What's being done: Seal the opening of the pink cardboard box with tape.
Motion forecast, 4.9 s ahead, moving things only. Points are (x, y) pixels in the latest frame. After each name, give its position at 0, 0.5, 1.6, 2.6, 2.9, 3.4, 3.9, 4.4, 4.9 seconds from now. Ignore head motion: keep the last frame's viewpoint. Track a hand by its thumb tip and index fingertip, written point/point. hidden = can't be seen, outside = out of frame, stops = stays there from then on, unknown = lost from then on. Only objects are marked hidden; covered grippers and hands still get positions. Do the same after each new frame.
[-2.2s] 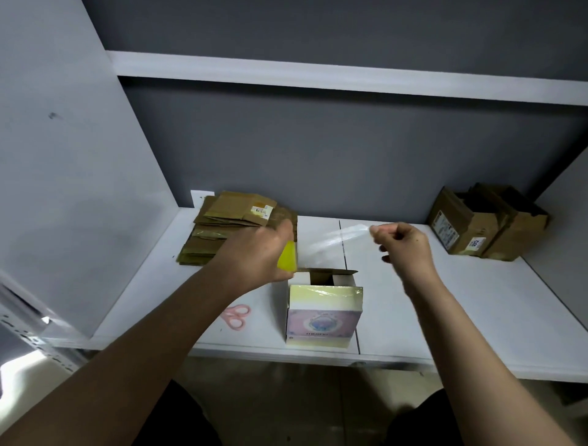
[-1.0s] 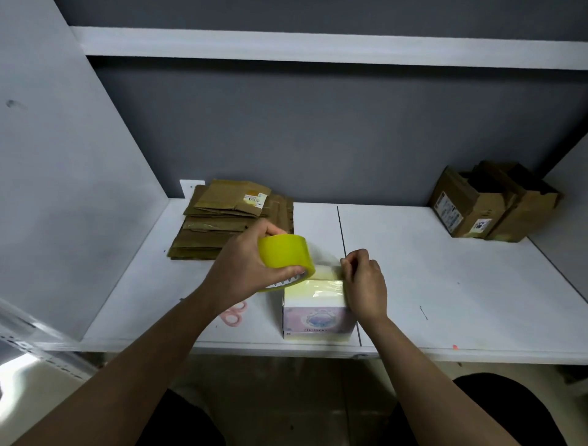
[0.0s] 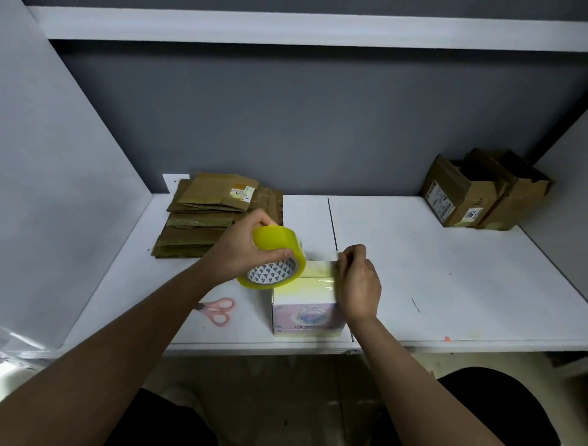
pink cardboard box: (309, 301) (309, 301) (311, 302) (307, 304) (303, 303) (306, 300) (303, 299) (301, 297) (321, 278)
yellow tape roll: (273, 258) (272, 264) (280, 263) (282, 263) (281, 264) (264, 271) (246, 283) (241, 289) (266, 297)
left hand: (291, 253)/(277, 230) (293, 262)/(279, 237) (300, 267)/(285, 236) (305, 264)/(289, 236) (304, 263)/(288, 236) (294, 266)/(291, 238) (274, 283)/(285, 254) (271, 289)/(272, 259) (287, 292)/(280, 257)
right hand: (345, 253)/(349, 258) (360, 250)/(360, 256) (346, 275)/(344, 287) (319, 298)/(343, 275) (302, 309)/(322, 272) (307, 309)/(322, 274) (307, 311)/(321, 273) (279, 304)/(300, 273) (292, 291)/(298, 268)

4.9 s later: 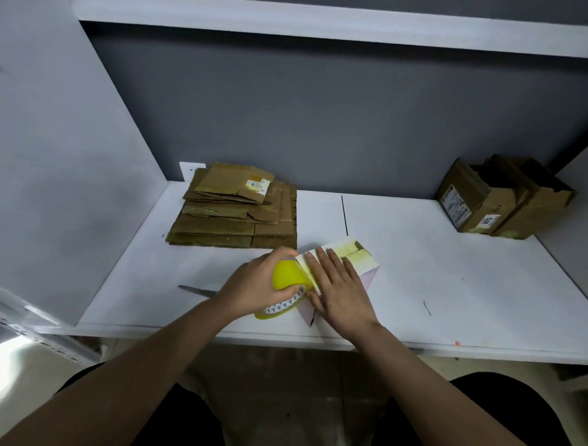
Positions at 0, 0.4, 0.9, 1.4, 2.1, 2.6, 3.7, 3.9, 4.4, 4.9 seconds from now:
pink cardboard box: (338, 274) (339, 273) (337, 270) (336, 259) stops
yellow tape roll: (283, 289) (272, 297) (284, 304) (302, 307) (301, 309) (302, 306) (298, 296) (298, 296) (301, 308) (300, 316)
pink-handled scissors: (202, 292) (202, 292) (202, 292) (202, 292) (202, 292) (202, 292) (186, 295) (200, 279) (353, 317) (361, 306)
left hand: (303, 285)/(298, 250) (301, 288)/(299, 261) (304, 301)/(299, 275) (314, 295)/(312, 277) (312, 289)/(303, 288) (305, 291)/(299, 281) (194, 285)/(192, 273) (191, 280)/(188, 267) (310, 280)/(304, 276) (310, 283)/(307, 282)
right hand: (307, 284)/(313, 263) (311, 281)/(312, 262) (306, 280)/(308, 257) (315, 263)/(313, 244) (315, 265)/(315, 247) (314, 262)/(314, 238) (219, 295)/(223, 287) (230, 280)/(241, 279) (357, 337)/(360, 326) (362, 325)/(362, 320)

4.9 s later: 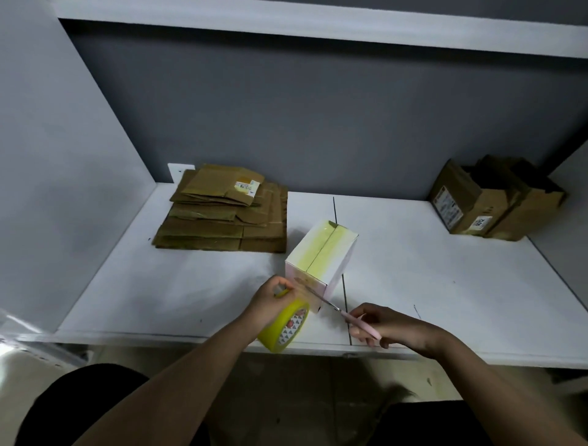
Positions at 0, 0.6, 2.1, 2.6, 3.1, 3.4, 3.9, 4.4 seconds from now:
yellow tape roll: (284, 323) (282, 320) (140, 305) (140, 313) (145, 310) (144, 305) (140, 295) (132, 303)
pink-handled scissors: (342, 314) (331, 299) (212, 300) stops
left hand: (296, 288)/(293, 286) (296, 282)/(292, 280) (166, 284)/(164, 275) (174, 288)/(174, 278) (172, 292)/(169, 270) (171, 288)/(163, 267) (163, 290)/(151, 269) (171, 305)/(159, 277)
right hand: (347, 332)/(348, 326) (337, 315)/(341, 315) (225, 324)/(233, 313) (172, 285)/(178, 268) (187, 281)/(176, 277) (177, 281)/(172, 276) (176, 279)/(171, 266) (208, 287)/(202, 280)

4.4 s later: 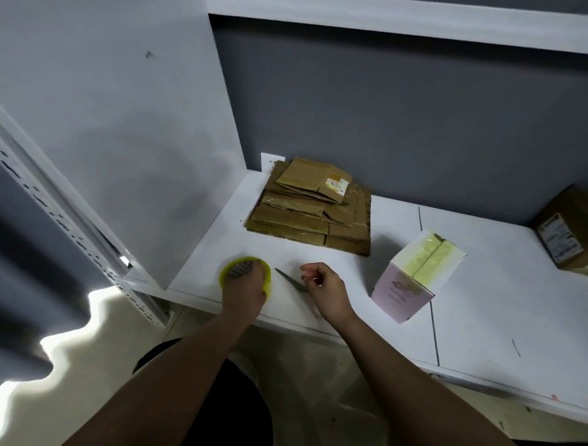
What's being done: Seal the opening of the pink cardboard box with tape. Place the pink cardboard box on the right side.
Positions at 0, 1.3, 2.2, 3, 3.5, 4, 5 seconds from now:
pink cardboard box: (417, 275) (409, 281) (410, 292) (413, 292) (420, 287) (417, 275) (406, 264)
left hand: (266, 287)/(258, 258) (435, 315)/(415, 249) (436, 331)/(428, 260) (438, 332)/(429, 259) (448, 340)/(429, 253) (403, 254)/(394, 242) (369, 246)/(386, 258)
right hand: (307, 276)/(300, 269) (437, 279)/(432, 261) (443, 266)/(432, 251) (466, 263)/(421, 262) (496, 266)/(476, 272) (485, 276)/(499, 252) (449, 281)/(480, 239)

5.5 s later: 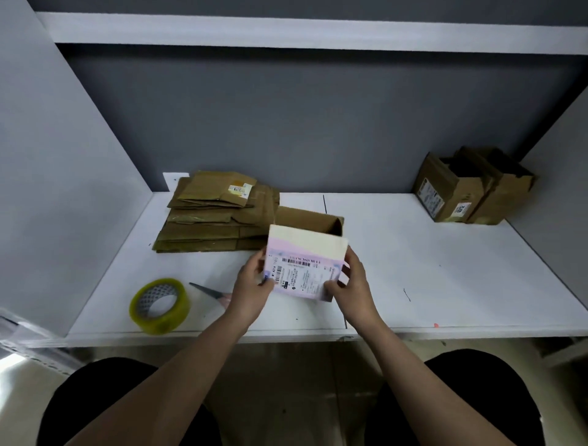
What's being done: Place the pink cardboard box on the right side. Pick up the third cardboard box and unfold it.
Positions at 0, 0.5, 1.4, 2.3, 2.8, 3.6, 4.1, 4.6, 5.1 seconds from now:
pink cardboard box: (305, 257) (312, 286) (309, 283) (392, 222) (415, 201) (415, 189) stops
small brown cardboard box: (217, 189) (217, 189) (217, 189) (217, 189) (217, 189) (217, 189) (217, 189) (221, 192) (235, 193)
left hand: (274, 278)/(270, 250) (293, 311)/(279, 268) (298, 271)/(263, 256) (389, 210)/(395, 200) (421, 194)/(416, 178) (406, 174)/(404, 163) (276, 162)/(268, 161) (202, 197)/(186, 183) (199, 184)/(200, 192)
right hand: (328, 280)/(336, 244) (323, 302)/(345, 264) (333, 262)/(328, 251) (417, 209)/(415, 203) (435, 192)/(440, 185) (441, 181)/(440, 166) (347, 149)/(345, 144) (240, 197)/(248, 187) (253, 187)/(256, 183)

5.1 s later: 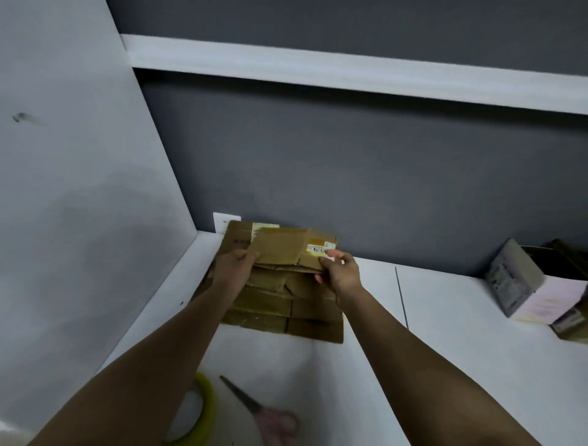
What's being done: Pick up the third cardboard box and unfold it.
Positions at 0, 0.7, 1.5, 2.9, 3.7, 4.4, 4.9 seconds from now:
small brown cardboard box: (290, 249) (373, 323) (389, 344) (368, 391) (369, 398) (368, 404) (368, 405)
left hand: (257, 247)/(256, 256) (362, 402)/(347, 354) (389, 413)/(360, 365) outside/(374, 433) outside/(363, 370) (361, 428)/(381, 423) (360, 433)/(382, 429)
right hand: (323, 258)/(326, 253) (455, 430)/(454, 370) (492, 423)/(477, 391) outside outside/(445, 393) outside/(425, 438) outside/(424, 439)

